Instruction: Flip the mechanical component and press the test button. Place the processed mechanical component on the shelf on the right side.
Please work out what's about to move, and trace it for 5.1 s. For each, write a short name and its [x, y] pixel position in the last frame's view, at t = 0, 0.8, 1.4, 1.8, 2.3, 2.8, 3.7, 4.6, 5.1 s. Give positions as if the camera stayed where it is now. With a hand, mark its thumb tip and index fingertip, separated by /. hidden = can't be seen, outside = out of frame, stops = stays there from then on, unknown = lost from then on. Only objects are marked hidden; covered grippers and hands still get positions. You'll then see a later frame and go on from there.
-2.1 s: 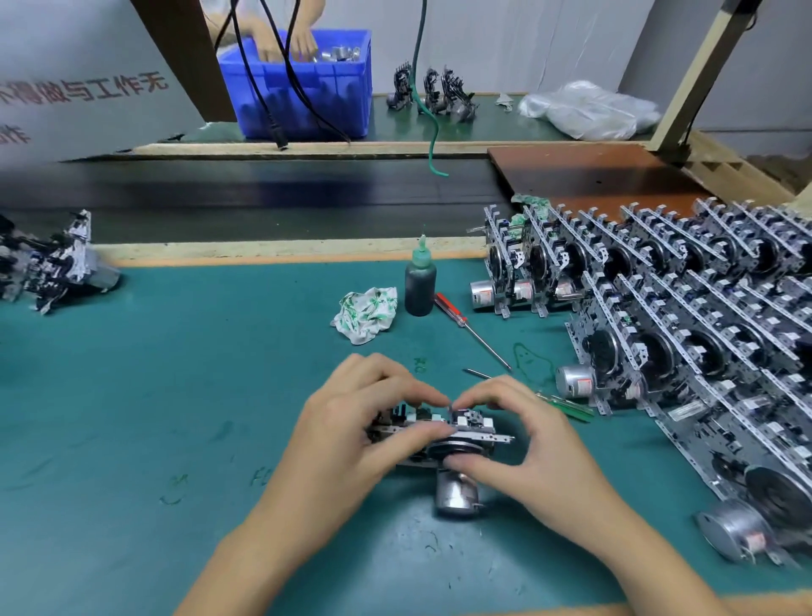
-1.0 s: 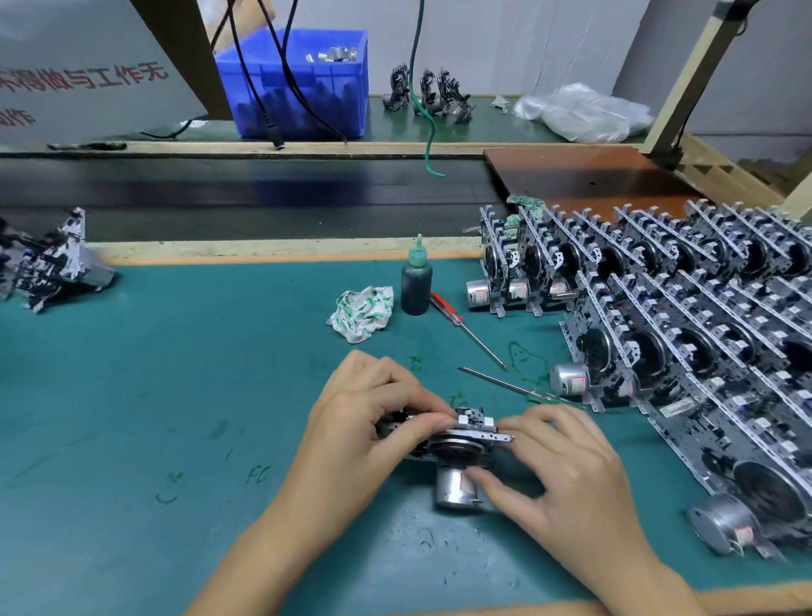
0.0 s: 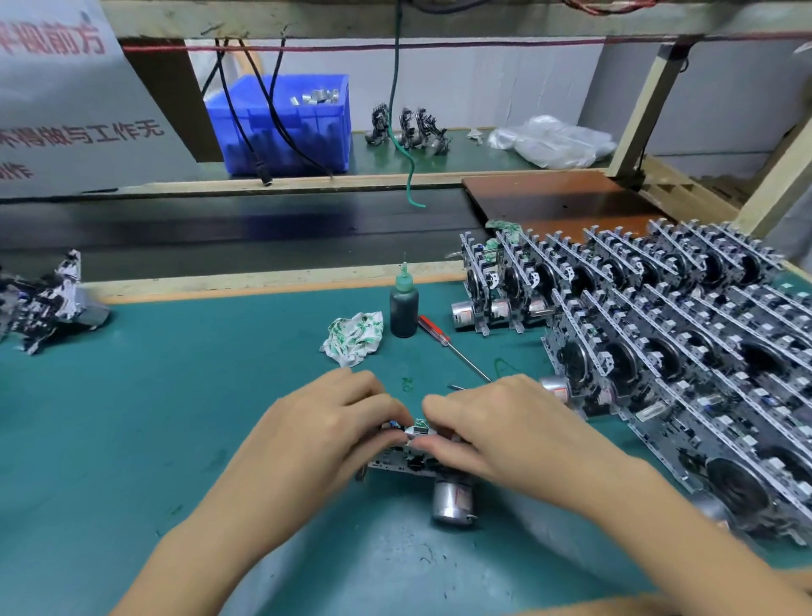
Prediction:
metal cassette mechanism with motor: [429, 465] [523, 347] [470, 356] [465, 376] [517, 364] [520, 364] stops
metal cassette mechanism with motor: hidden hidden hidden hidden hidden hidden outside [394, 432] [397, 431]
green-handled screwdriver: [457, 389] [457, 389] [457, 389] [457, 389] [457, 389] [457, 389] [457, 389] [457, 389] [431, 532]
left hand: [409, 428]/[407, 432] [503, 318]/[492, 309] [457, 363]/[443, 358] [438, 323]/[448, 317] [502, 296]/[526, 292] [432, 347]/[442, 332] outside [399, 504]/[400, 422] [392, 504]/[377, 373]
right hand: [412, 446]/[456, 436] [516, 335]/[549, 348] [477, 392]/[490, 390] [450, 328]/[466, 332] [525, 313]/[537, 321] [430, 332]/[456, 336] outside [449, 470]/[439, 451] [446, 515]/[429, 521]

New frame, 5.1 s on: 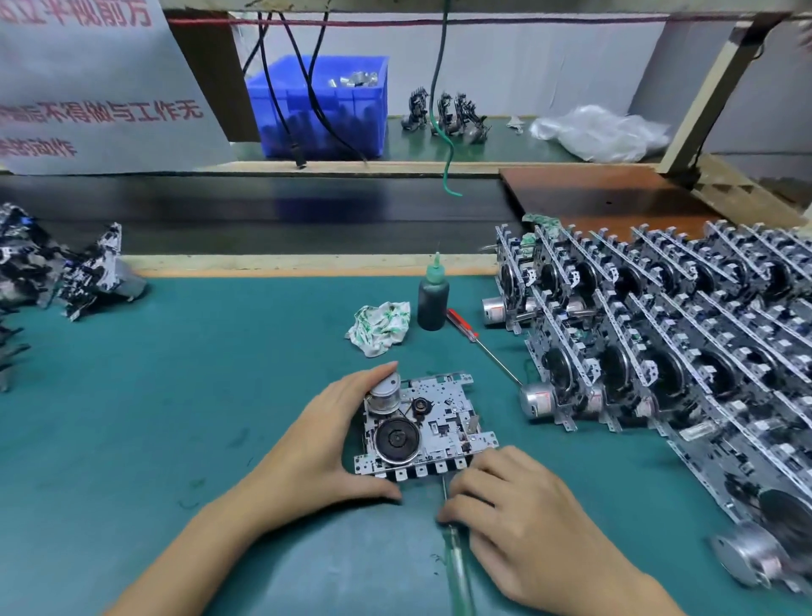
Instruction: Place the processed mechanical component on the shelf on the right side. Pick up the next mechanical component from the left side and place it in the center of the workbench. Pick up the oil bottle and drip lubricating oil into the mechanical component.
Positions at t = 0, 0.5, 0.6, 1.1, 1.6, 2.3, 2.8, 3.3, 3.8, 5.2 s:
metal cassette mechanism with motor: [421, 427] [423, 424] [424, 429] [423, 443] [422, 442] [411, 428] [416, 426] [416, 428] [416, 428] [388, 365]
dark oil bottle with green nozzle: [433, 300] [433, 300] [433, 300] [433, 300] [434, 289] [490, 322] [465, 342] [461, 347] [464, 347] [486, 340]
green-handled screwdriver: [452, 536] [557, 517] [568, 498] [460, 345] [427, 340] stops
left hand: [411, 500]/[404, 365] [411, 501]/[402, 356] [410, 509]/[397, 355] [392, 361]/[402, 342] [415, 426]/[417, 395] [400, 378]/[405, 375] [402, 377]/[406, 371] [404, 383]/[406, 376] [406, 384]/[406, 381] [408, 381]/[434, 339]
right hand: [466, 517]/[447, 521] [568, 560]/[545, 532] [569, 514]/[572, 520] [497, 370]/[461, 338] [406, 306]/[437, 279] [495, 307]/[477, 305] [450, 317]/[445, 339] [445, 320]/[442, 335] [449, 318]/[445, 336] [472, 317]/[474, 324]

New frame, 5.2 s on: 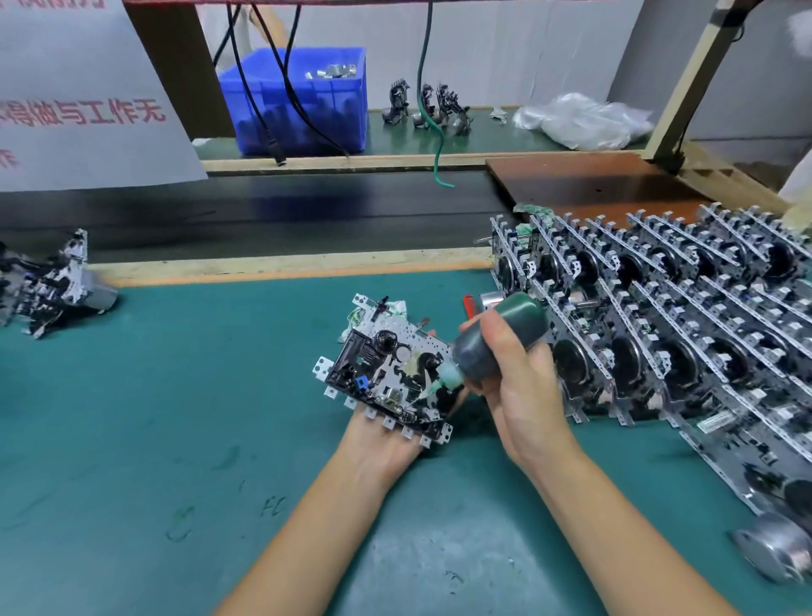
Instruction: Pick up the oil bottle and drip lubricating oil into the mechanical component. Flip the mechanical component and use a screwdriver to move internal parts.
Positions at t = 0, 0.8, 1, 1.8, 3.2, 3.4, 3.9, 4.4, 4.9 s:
metal cassette mechanism with motor: [391, 372] [390, 372] [362, 354] [414, 385] [357, 362] [374, 369] [386, 383] stops
dark oil bottle with green nozzle: [496, 339] [499, 342] [510, 320] [437, 301] stops
green-handled screwdriver: [429, 341] [429, 341] [429, 341] [429, 341] [429, 341] [456, 370] [487, 437] [489, 439] [496, 443]
left hand: [415, 390]/[438, 340] [400, 367]/[444, 322] [348, 368]/[379, 309] [395, 334]/[397, 328] [310, 307]/[395, 315] [330, 316]/[407, 328] [355, 327]/[422, 346] [360, 327]/[426, 352] [363, 328]/[425, 357]
right hand: [479, 314]/[480, 322] [472, 315]/[482, 319] [511, 308]/[494, 301] [416, 308]/[436, 280] [429, 356]/[422, 358] [453, 396]/[465, 381] [425, 379]/[434, 411] [417, 397]/[432, 439] [421, 392]/[440, 442]

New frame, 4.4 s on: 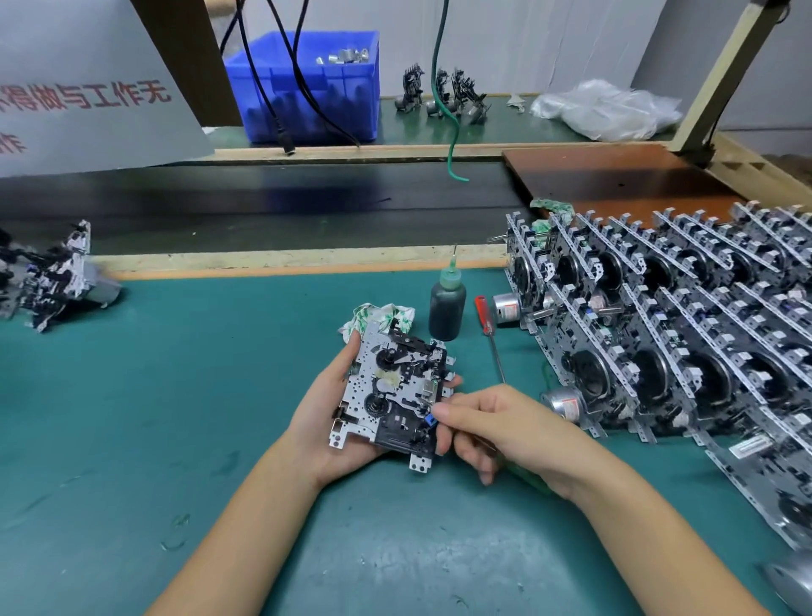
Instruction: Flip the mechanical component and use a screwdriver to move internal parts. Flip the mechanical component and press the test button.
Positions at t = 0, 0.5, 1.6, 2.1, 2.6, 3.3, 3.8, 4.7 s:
metal cassette mechanism with motor: [395, 394] [396, 394] [399, 395] [381, 384] [415, 446] [434, 452] [451, 446] [443, 452]
green-handled screwdriver: [501, 460] [508, 464] [525, 476] [466, 386] [486, 403] [523, 432] stops
left hand: [366, 329]/[434, 357] [369, 331]/[434, 362] [368, 329]/[438, 361] [336, 309]/[439, 351] [354, 333]/[470, 405] [466, 553]/[375, 500] [443, 535]/[352, 510] [446, 561]/[362, 515]
right hand: [424, 407]/[439, 453] [428, 401]/[448, 456] [431, 397]/[487, 462] [459, 388]/[457, 325] [465, 503]/[495, 446] [477, 493]/[515, 463] [487, 490]/[528, 467] [471, 508]/[517, 474]

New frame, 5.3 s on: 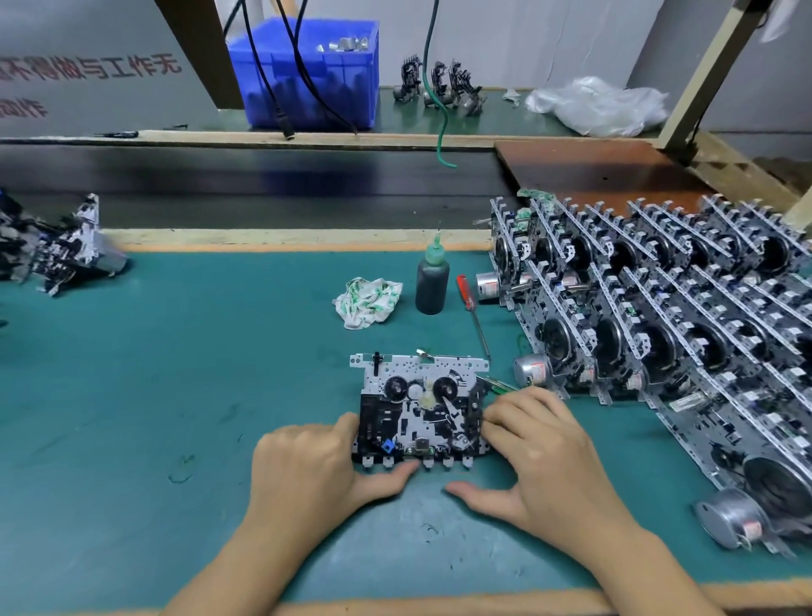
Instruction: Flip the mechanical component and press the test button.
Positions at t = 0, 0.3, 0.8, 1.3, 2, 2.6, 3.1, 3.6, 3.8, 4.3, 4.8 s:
metal cassette mechanism with motor: [420, 409] [422, 407] [424, 407] [425, 413] [415, 416] [424, 421] [437, 419] [437, 417] [439, 416] [424, 417] [508, 451]
left hand: [416, 461]/[336, 470] [412, 491]/[336, 458] [422, 480]/[339, 461] [423, 493]/[347, 473] [362, 375]/[316, 439] [367, 368]/[347, 392] [440, 389]/[448, 391] [445, 382]/[453, 378] [447, 383]/[452, 373] [398, 394]/[404, 378] [498, 410]/[498, 417]
right hand: [443, 469]/[486, 434] [455, 447]/[488, 430] [457, 449]/[489, 429] [448, 456]/[493, 433] [461, 376]/[483, 437] [494, 374]/[484, 389] [439, 429]/[442, 390] [458, 425]/[464, 386] [467, 431]/[488, 416] [431, 403]/[469, 385] [503, 429]/[551, 422]

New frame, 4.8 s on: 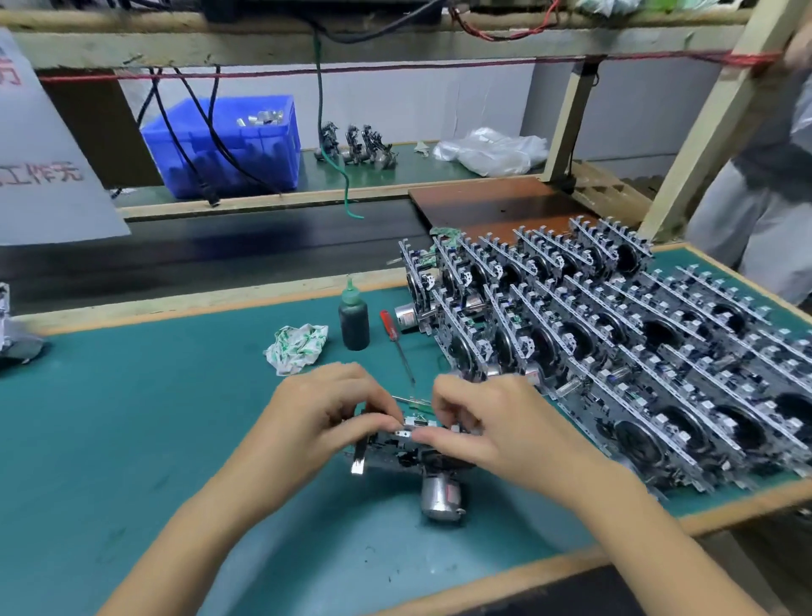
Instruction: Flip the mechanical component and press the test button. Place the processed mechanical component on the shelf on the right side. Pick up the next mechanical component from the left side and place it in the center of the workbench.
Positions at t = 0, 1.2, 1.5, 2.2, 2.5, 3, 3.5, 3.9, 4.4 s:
metal cassette mechanism with motor: [412, 455] [545, 439] stops
metal cassette mechanism with motor: hidden outside outside outside outside [303, 441] [310, 431] [314, 430] [316, 440]
left hand: [399, 421]/[401, 427] [171, 494]/[180, 476] outside outside outside [328, 510]/[334, 431] [333, 518]/[307, 388] [338, 514]/[312, 385] [338, 532]/[311, 386]
right hand: [406, 437]/[448, 423] [148, 483]/[160, 452] outside outside outside [372, 438]/[368, 454] [391, 417]/[389, 408] [397, 408]/[394, 406] [357, 517]/[332, 373]

